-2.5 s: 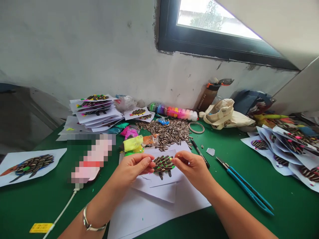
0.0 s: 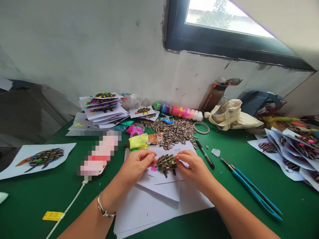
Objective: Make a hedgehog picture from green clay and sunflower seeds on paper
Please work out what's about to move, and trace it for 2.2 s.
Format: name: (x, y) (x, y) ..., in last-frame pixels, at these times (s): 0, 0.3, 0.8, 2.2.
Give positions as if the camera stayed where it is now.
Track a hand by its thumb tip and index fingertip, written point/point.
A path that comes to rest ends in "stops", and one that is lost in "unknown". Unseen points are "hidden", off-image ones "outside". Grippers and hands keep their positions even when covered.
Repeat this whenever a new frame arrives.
right hand: (178, 161)/(173, 163) (179, 163)/(172, 165) (179, 165)/(172, 168) (177, 165)/(174, 171)

